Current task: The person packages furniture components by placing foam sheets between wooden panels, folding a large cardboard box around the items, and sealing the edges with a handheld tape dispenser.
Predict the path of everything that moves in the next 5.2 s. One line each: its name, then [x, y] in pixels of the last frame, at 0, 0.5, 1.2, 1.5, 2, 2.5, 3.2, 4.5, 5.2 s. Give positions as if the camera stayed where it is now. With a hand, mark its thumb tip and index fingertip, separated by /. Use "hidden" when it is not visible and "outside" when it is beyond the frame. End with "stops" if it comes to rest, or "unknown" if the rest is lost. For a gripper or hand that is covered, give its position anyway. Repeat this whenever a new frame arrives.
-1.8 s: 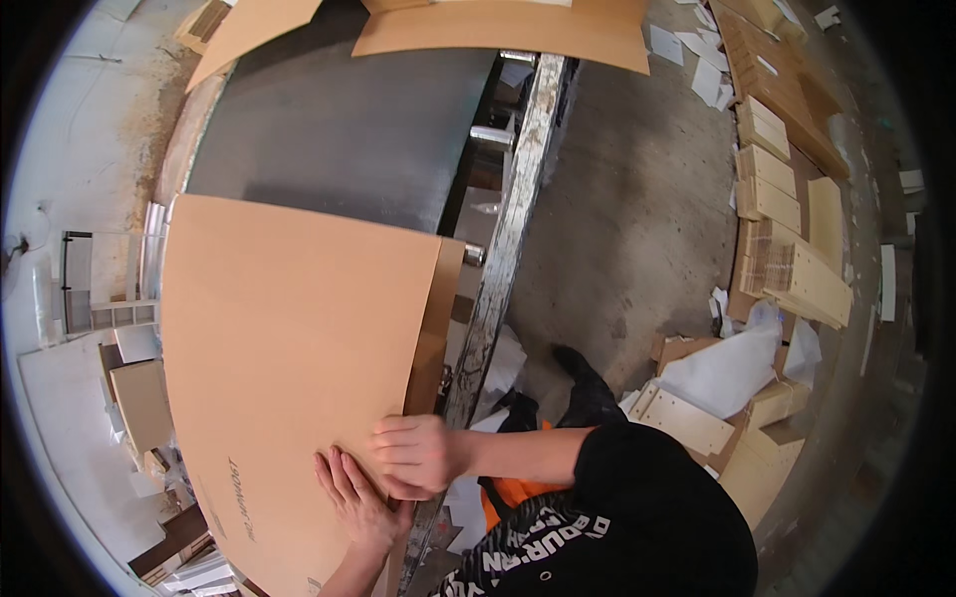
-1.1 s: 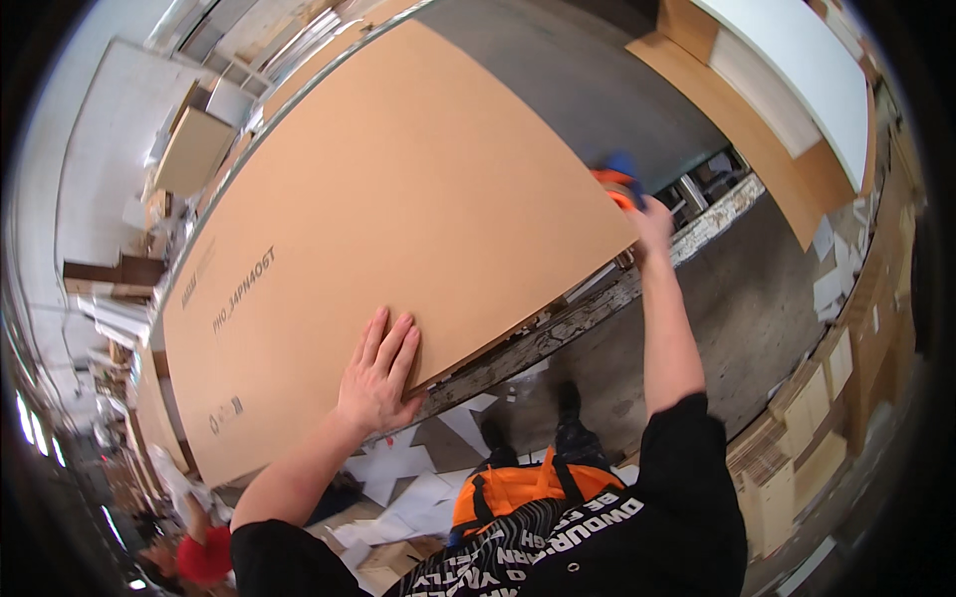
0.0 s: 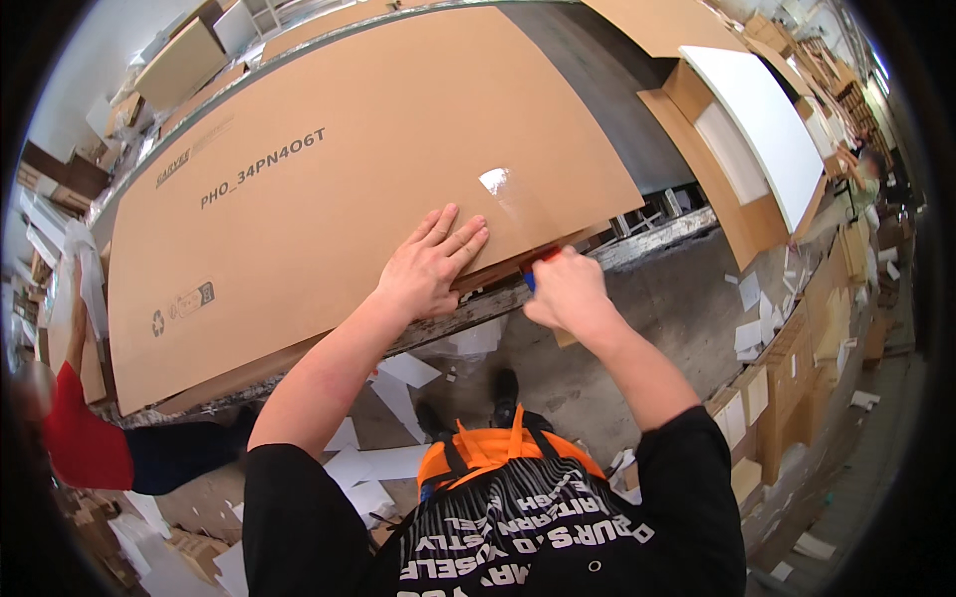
large printed cardboard box: [358, 201] [310, 200] [273, 237] [268, 225] [267, 224] [209, 274] [165, 302] [212, 288] [158, 308]
blue and orange tape dispenser: [548, 284] [510, 327] [438, 356] [431, 362] [341, 142] [356, 172] stops
left hand: [452, 290]/[483, 231] [324, 346]/[314, 293] [340, 339]/[332, 294] [343, 335]/[333, 290] [336, 341]/[330, 299] [219, 387]/[179, 375] [209, 389]/[185, 377] [182, 400]/[186, 404] [180, 407]/[180, 409]
right hand: [542, 302]/[545, 281] [509, 346]/[503, 310] [424, 365]/[436, 344] [419, 371]/[424, 348] [351, 156]/[339, 111] [372, 131]/[332, 88] [221, 379]/[203, 366] [179, 129]/[198, 114] [158, 249]/[157, 212]

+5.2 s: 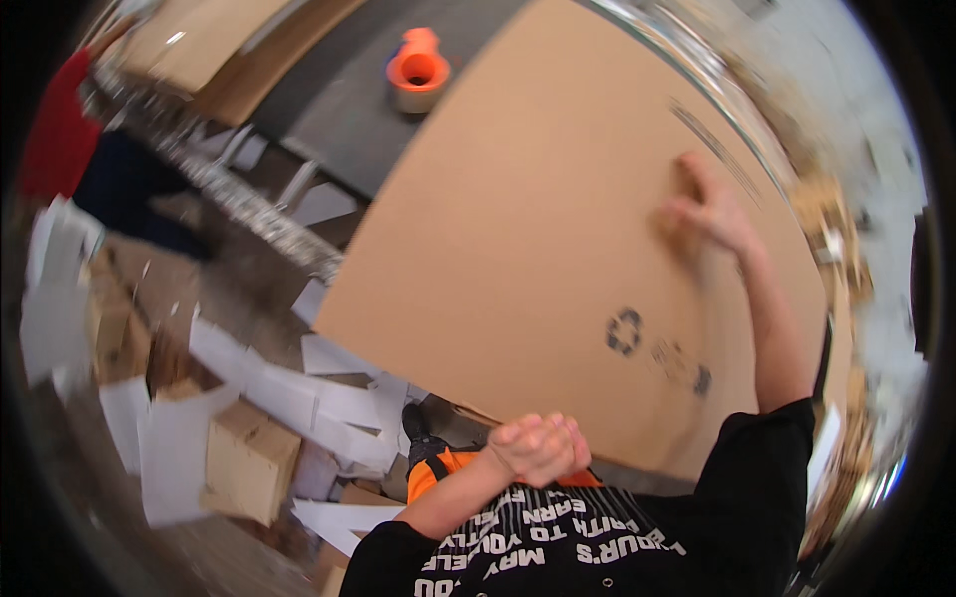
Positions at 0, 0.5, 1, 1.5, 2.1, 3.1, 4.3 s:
large printed cardboard box: [642, 284] [725, 352] [729, 361] [665, 327] [695, 317] [662, 311] [667, 328]
blue and orange tape dispenser: [782, 403] [782, 403] [782, 403] [782, 403] [782, 403] [633, 425] [483, 450]
left hand: [572, 436]/[567, 435] [556, 420]/[546, 418] [496, 407]/[528, 393] [499, 421]/[515, 419] [467, 385]/[484, 373] [484, 378]/[493, 360] [505, 370]/[557, 294]
right hand: [670, 207]/[683, 159] [620, 453]/[642, 429] [610, 451]/[630, 425] [628, 466]/[648, 445] [741, 442]/[757, 432] [643, 412]/[685, 355] [463, 460]/[479, 433]

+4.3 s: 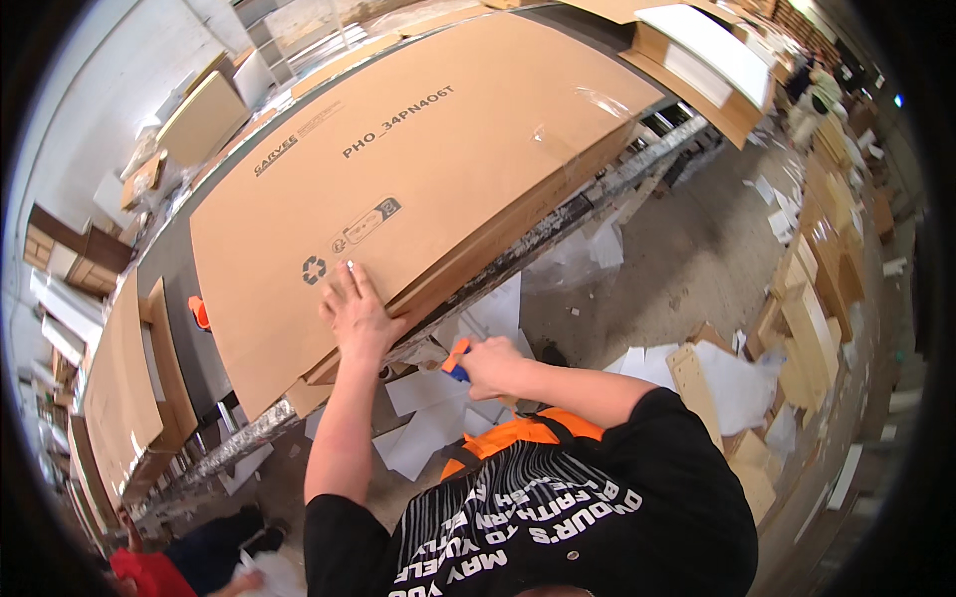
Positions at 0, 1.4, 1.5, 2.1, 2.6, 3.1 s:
large printed cardboard box: [396, 194] [359, 211] [359, 211] [359, 211] [418, 168] [487, 107]
blue and orange tape dispenser: [466, 363] [480, 250] [470, 252] [461, 260] [471, 265] [639, 131]
left hand: [403, 319]/[353, 265] [285, 383]/[287, 389] [281, 383]/[282, 389] [276, 443]/[267, 450] [304, 366]/[288, 353] [485, 229]/[449, 199]
right hand: [480, 384]/[469, 361] [519, 242]/[474, 251] [509, 245]/[463, 252] [500, 256]/[453, 257] [479, 275]/[474, 263] [669, 129]/[646, 123]

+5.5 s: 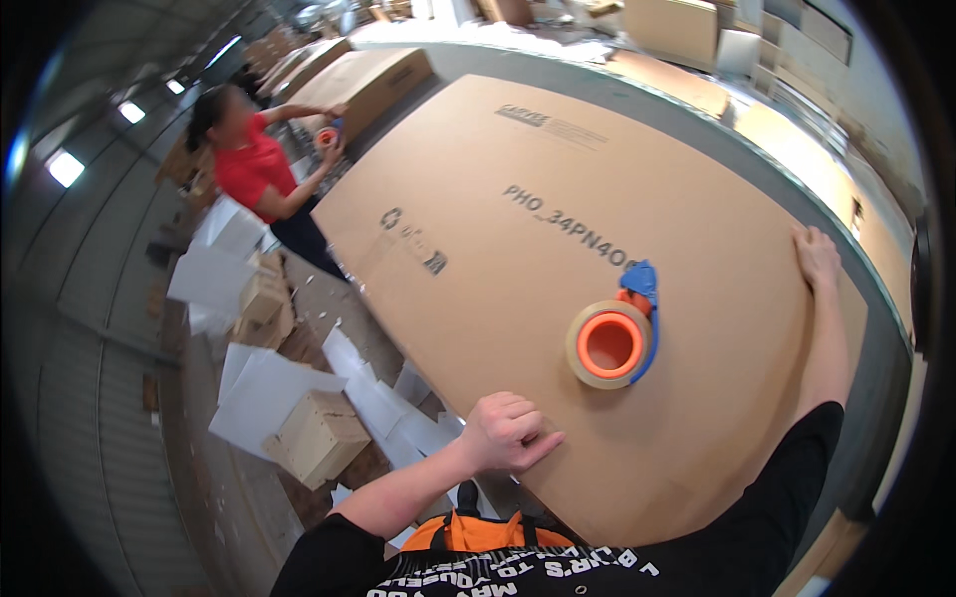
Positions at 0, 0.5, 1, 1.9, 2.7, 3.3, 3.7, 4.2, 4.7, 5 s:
large printed cardboard box: [575, 276] [572, 304] [484, 411] [500, 464] [502, 355] [481, 361] [452, 385] [431, 368] [396, 342] [387, 334]
blue and orange tape dispenser: [615, 328] [615, 328] [615, 328] [615, 328] [504, 269] [555, 546] [519, 525] [436, 520] [375, 379] [367, 415]
left hand: [558, 433]/[519, 437] [484, 396]/[456, 391] [358, 427]/[348, 392] [387, 459]/[380, 429] [449, 510]/[482, 487] [442, 506]/[467, 487] [432, 494]/[455, 475] [388, 448]/[406, 433] [334, 379]/[343, 349] [332, 376]/[340, 345]
right hand: [798, 229]/[814, 229] [814, 326]/[833, 326] [625, 551]/[656, 563] outside/[528, 583] [454, 288]/[494, 322] [475, 578]/[515, 581] [464, 550]/[480, 547] [405, 524]/[434, 522] [313, 373]/[327, 368] [318, 414]/[331, 418]

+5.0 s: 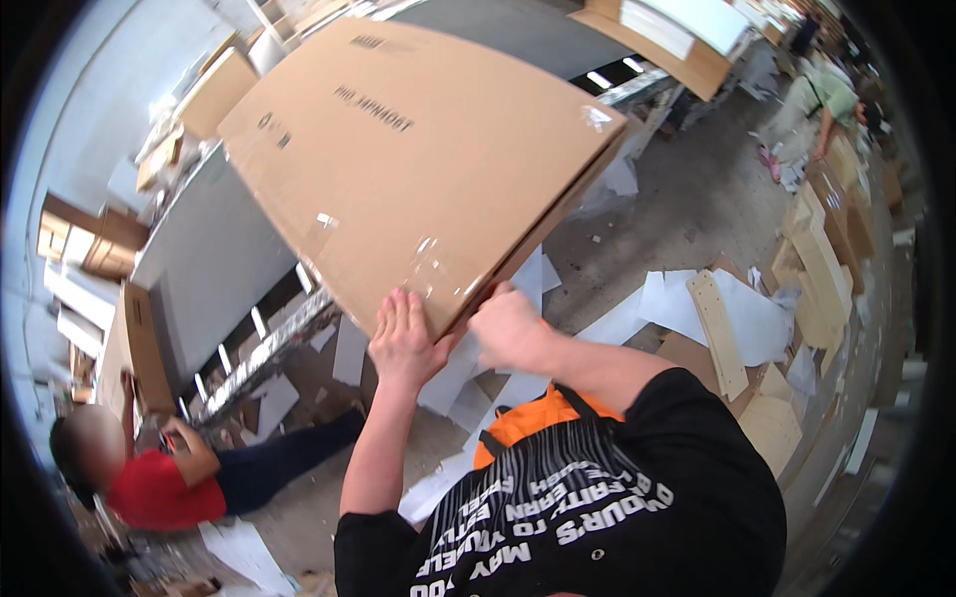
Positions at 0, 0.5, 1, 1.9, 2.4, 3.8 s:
large printed cardboard box: [411, 164] [405, 162] [423, 151] [393, 189] [373, 203] [378, 201]
blue and orange tape dispenser: [497, 321] [644, 201] [650, 241] [426, 389] [328, 389] [288, 400]
left hand: [448, 336]/[409, 294] [415, 366]/[379, 322] [441, 315]/[405, 263] [457, 307]/[459, 299] [377, 393]/[401, 390] [351, 409]/[383, 398]
right hand: [500, 351]/[504, 334] [646, 213]/[624, 185] [651, 249]/[623, 222] [429, 401]/[446, 355] [325, 394]/[333, 372] [302, 424]/[300, 405]

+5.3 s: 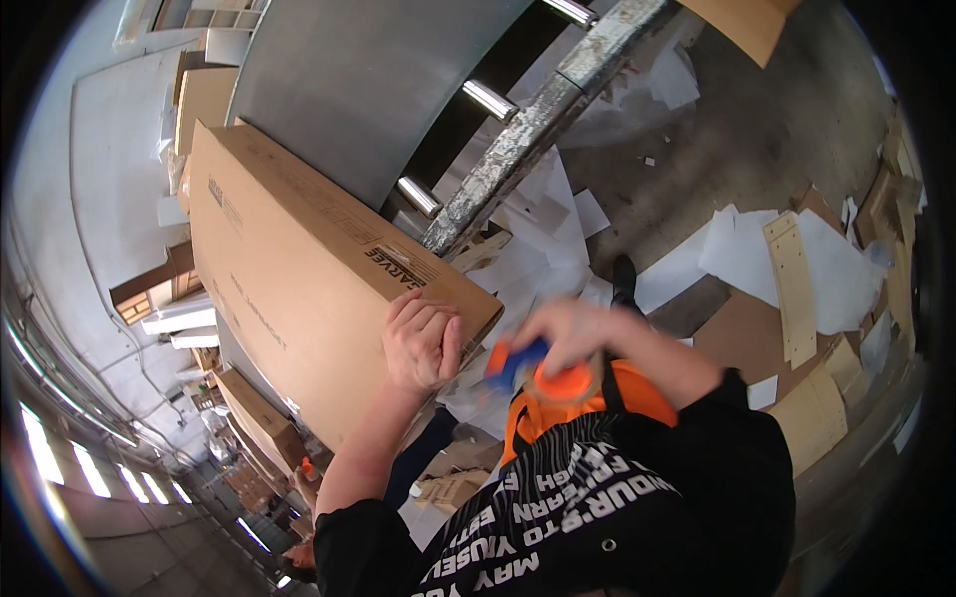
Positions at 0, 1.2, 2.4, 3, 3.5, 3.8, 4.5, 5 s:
large printed cardboard box: [306, 291] [320, 295] [268, 256] [272, 250] [249, 234] [293, 203] [274, 260] [286, 277]
blue and orange tape dispenser: [545, 373] [429, 409] [268, 276] [228, 202] stops
left hand: [455, 321]/[454, 309] [319, 406]/[301, 407] [333, 386]/[332, 375] [257, 339]/[267, 331] [255, 314]/[264, 306] [292, 359]/[298, 350] [306, 408]/[294, 409] [262, 339]/[265, 337]
right hand: [545, 370]/[506, 351] [464, 422]/[454, 333] [259, 274]/[263, 250] [401, 334]/[399, 332] [393, 240]/[383, 231] outside [248, 204]/[228, 171] [343, 335]/[318, 320]

